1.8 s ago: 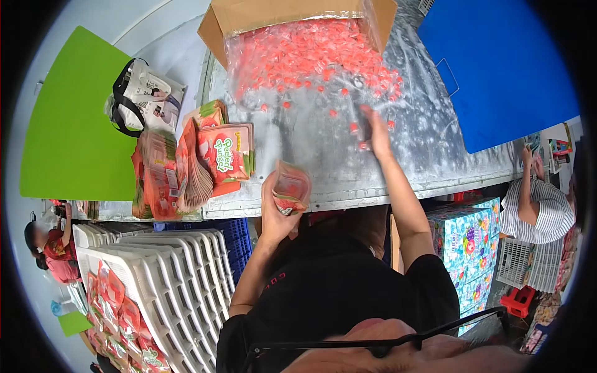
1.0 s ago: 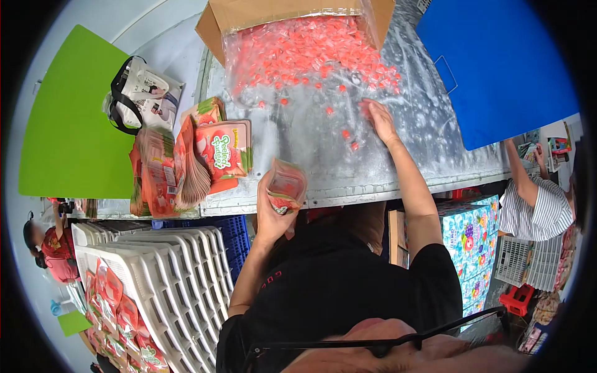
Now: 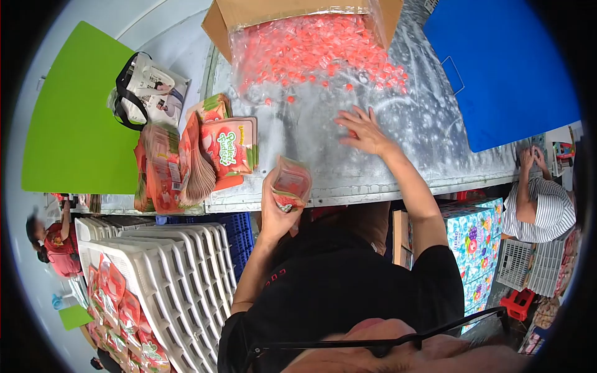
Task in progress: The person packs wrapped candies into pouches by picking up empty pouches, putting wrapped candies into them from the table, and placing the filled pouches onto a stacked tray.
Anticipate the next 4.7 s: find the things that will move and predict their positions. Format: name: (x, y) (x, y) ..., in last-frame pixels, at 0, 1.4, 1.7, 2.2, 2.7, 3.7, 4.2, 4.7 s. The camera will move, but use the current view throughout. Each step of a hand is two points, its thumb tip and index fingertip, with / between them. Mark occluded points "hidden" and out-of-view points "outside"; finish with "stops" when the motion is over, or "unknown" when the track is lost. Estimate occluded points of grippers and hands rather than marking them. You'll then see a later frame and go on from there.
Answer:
red Peeled Fudge pouch: (291, 185) (299, 161) (335, 186) (353, 201) (332, 207) (266, 210) (270, 200) (269, 195)
left hand: (301, 205)/(276, 171) (314, 186)/(265, 150) (313, 171)/(315, 171) (360, 181)/(360, 185) (326, 195)/(333, 190) (227, 199)/(245, 196) (247, 194)/(255, 185) (253, 185)/(258, 176)
right hand: (341, 142)/(337, 124) (325, 175)/(321, 169) (350, 186)/(355, 181) (357, 204)/(358, 195) (343, 207)/(333, 198) (279, 167)/(278, 168) (278, 170)/(275, 167) (279, 166)/(278, 162)

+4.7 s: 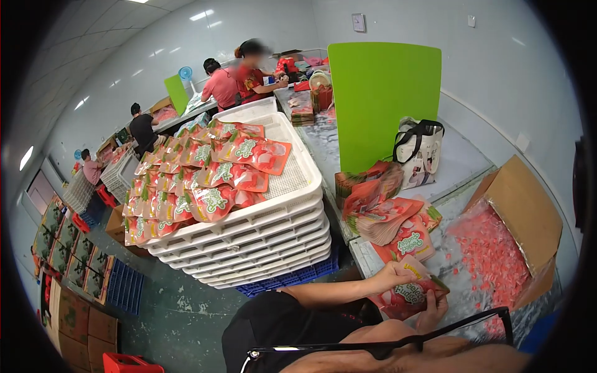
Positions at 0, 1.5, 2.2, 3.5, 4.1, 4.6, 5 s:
red Peeled Fudge pouch: (407, 292) (422, 293) (424, 294) (258, 160) (236, 167) (251, 174) (251, 174)
left hand: (413, 279)/(418, 279) (422, 266)/(422, 275) (416, 279)/(413, 280) (236, 141)/(227, 133) (259, 158)/(250, 145) (414, 255)/(414, 243) (412, 269)/(418, 252)
right hand: (430, 290)/(431, 288) (440, 289)/(440, 285) (445, 291)/(447, 287) (437, 286)/(432, 283) (432, 301)/(428, 300) (478, 295)/(470, 290) (517, 337)/(493, 347)

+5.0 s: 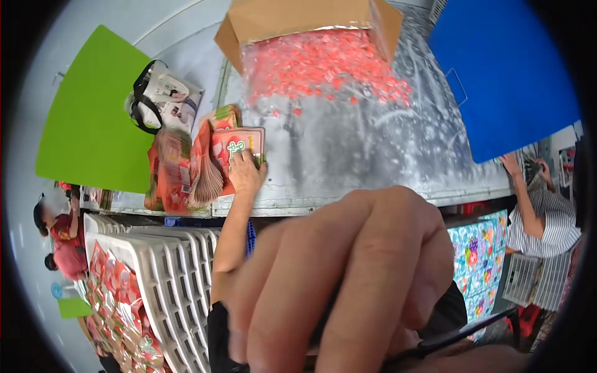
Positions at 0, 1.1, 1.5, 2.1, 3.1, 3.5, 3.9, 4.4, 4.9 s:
red Peeled Fudge pouch: (239, 151) (227, 144) (269, 168) (282, 221) (280, 218) (278, 222) (280, 231) (284, 234) (275, 228)
handful of wrapped red candies: hidden hidden hidden hidden hidden hidden (285, 157) (275, 168) (275, 168)
left hand: (263, 165)/(247, 152) (242, 155)/(235, 161) (271, 171)/(264, 173) (295, 188)/(288, 193) (281, 220)/(287, 189) (279, 228)/(287, 196) (280, 242)/(286, 204) (283, 246)/(289, 207) (275, 241)/(274, 200)
right hand: (374, 276)/(300, 353) (495, 149)/(477, 160) (284, 174)/(268, 164) (295, 231)/(289, 215) (290, 82)/(297, 65) (326, 123)/(324, 101) (309, 158)/(309, 136) (336, 146)/(336, 128) (306, 162)/(302, 144)

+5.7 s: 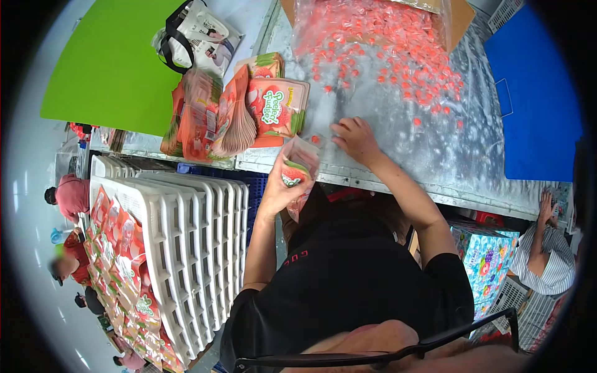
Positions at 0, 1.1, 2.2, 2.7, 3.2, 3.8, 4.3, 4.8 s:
red Peeled Fudge pouch: (298, 173) (313, 158) (303, 159) (303, 162) (299, 164) (296, 164) (308, 159) (321, 158)
handful of wrapped red candies: (338, 138) (262, 142) hidden hidden hidden hidden hidden hidden
handful of wrapped red candies: hidden hidden (337, 68) (348, 109) (348, 109) (348, 109) (345, 114) (357, 123)
left hand: (310, 183)/(293, 145) (318, 175)/(298, 136) (315, 171)/(284, 132) (315, 174)/(286, 136) (312, 176)/(283, 139) (310, 177)/(282, 138) (319, 176)/(292, 133) (327, 175)/(307, 129)
right hand: (336, 144)/(332, 128) (321, 125)/(317, 130) (325, 83)/(331, 61) (371, 104)/(371, 88) (361, 126)/(366, 98) (356, 81)/(346, 75) (333, 135)/(326, 108) (349, 120)/(356, 119)

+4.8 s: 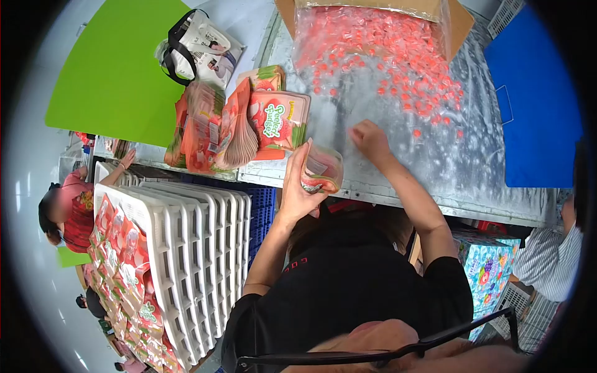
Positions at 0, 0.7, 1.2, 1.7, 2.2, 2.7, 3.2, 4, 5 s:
red Peeled Fudge pouch: (321, 173) (340, 169) (331, 172) (346, 171) (323, 175) (318, 175) (320, 174) (334, 166) (331, 159)
handful of wrapped red candies: hidden hidden hidden (379, 131) (374, 128) (374, 128) (359, 131) (349, 134) hidden
left hand: (327, 189)/(307, 145) (346, 184)/(333, 140) (340, 188)/(329, 149) (364, 188)/(346, 146) (329, 191)/(310, 151) (326, 191)/(306, 151) (328, 190)/(308, 149) (340, 182)/(323, 137) (329, 173)/(321, 141)
right hand: (349, 134)/(356, 132) (347, 139)/(346, 137) (393, 107)/(401, 93) (383, 147)/(391, 131) (399, 148)/(406, 129) (379, 142)/(391, 123) (355, 142)/(355, 122) (367, 114)/(357, 116) (348, 171)/(344, 163)

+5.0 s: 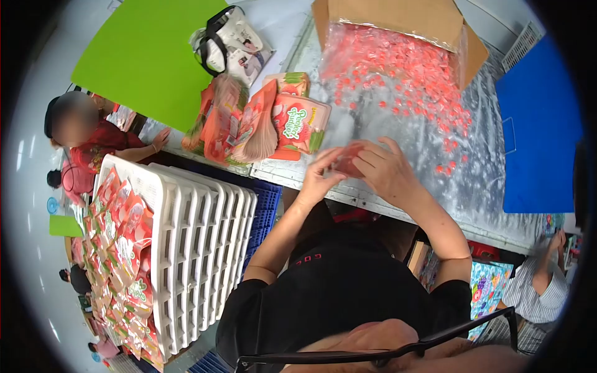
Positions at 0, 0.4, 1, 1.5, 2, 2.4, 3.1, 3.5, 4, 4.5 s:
red Peeled Fudge pouch: (349, 162) (354, 163) (341, 168) (331, 180) (336, 179) (337, 185) (336, 179) (353, 172) (331, 171) (307, 173)
left hand: (343, 177)/(340, 146) (349, 172)/(352, 152) (334, 168)/(339, 156) (313, 163)/(323, 161) (322, 165)/(329, 162) (326, 171)/(332, 165) (316, 160)/(325, 154) (328, 158)/(338, 161) (302, 157)/(317, 148) (268, 160)/(276, 156)
right hand: (364, 174)/(362, 165) (363, 173)/(359, 168) (356, 172)/(354, 163) (355, 156)/(357, 149) (357, 159)/(357, 154) (356, 162)/(355, 158) (363, 154)/(359, 154) (375, 143)/(371, 143) (360, 136)/(350, 132) (330, 126)/(319, 130)

